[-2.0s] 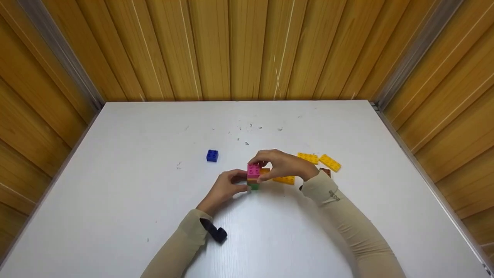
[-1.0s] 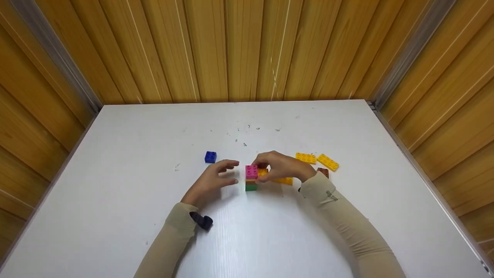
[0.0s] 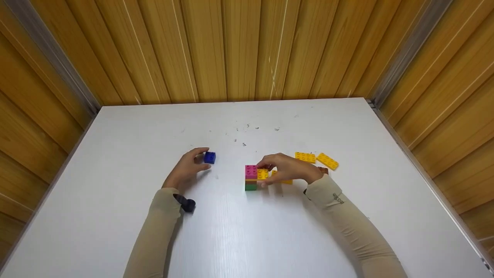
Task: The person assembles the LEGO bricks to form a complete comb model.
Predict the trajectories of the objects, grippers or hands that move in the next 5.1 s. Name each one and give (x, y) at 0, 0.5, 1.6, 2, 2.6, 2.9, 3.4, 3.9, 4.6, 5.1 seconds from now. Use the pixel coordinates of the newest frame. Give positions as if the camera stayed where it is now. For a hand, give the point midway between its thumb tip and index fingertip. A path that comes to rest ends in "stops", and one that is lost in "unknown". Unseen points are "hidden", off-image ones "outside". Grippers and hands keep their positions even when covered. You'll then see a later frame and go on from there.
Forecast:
blue square LEGO brick: (210, 158) (210, 157) (211, 158) (217, 156) (218, 160) (217, 161) (216, 163) (216, 163) (221, 166) (220, 166)
left hand: (213, 160) (211, 161) (213, 162) (219, 160) (220, 163) (219, 165) (218, 167) (225, 165) (239, 171) (251, 182)
right hand: (263, 180) (263, 180) (263, 181) (264, 181) (263, 181) (264, 177) (276, 165) (290, 158) (305, 156) (310, 157)

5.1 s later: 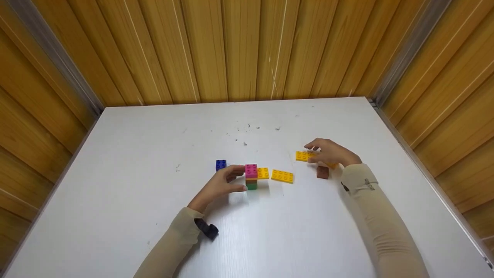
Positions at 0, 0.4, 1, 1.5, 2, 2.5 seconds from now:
flat yellow LEGO plate: (306, 156) (306, 157) (301, 157) (296, 156) (285, 154) (271, 157)
right hand: (310, 156) (310, 159) (305, 161) (300, 159) (288, 158) (275, 162)

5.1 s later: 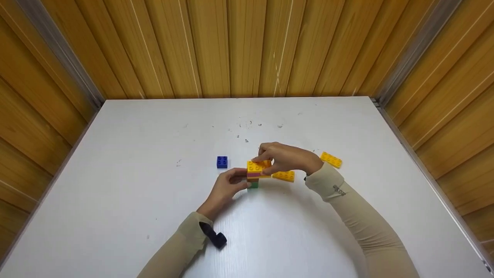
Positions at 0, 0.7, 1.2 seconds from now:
right hand: (261, 171) (261, 172) (254, 161)

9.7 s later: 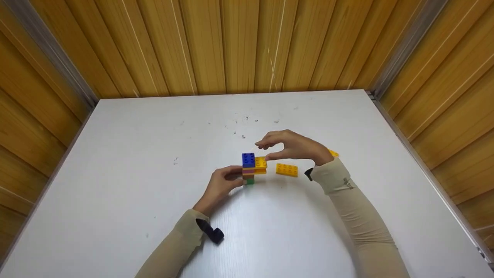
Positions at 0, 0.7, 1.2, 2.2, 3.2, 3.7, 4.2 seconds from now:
flat yellow LEGO plate: (333, 154) (333, 154) (333, 154) (325, 153) (315, 150) (303, 147) (287, 151)
right hand: (266, 157) (296, 145) (316, 145) (328, 154) (317, 151) (304, 150) (287, 154)

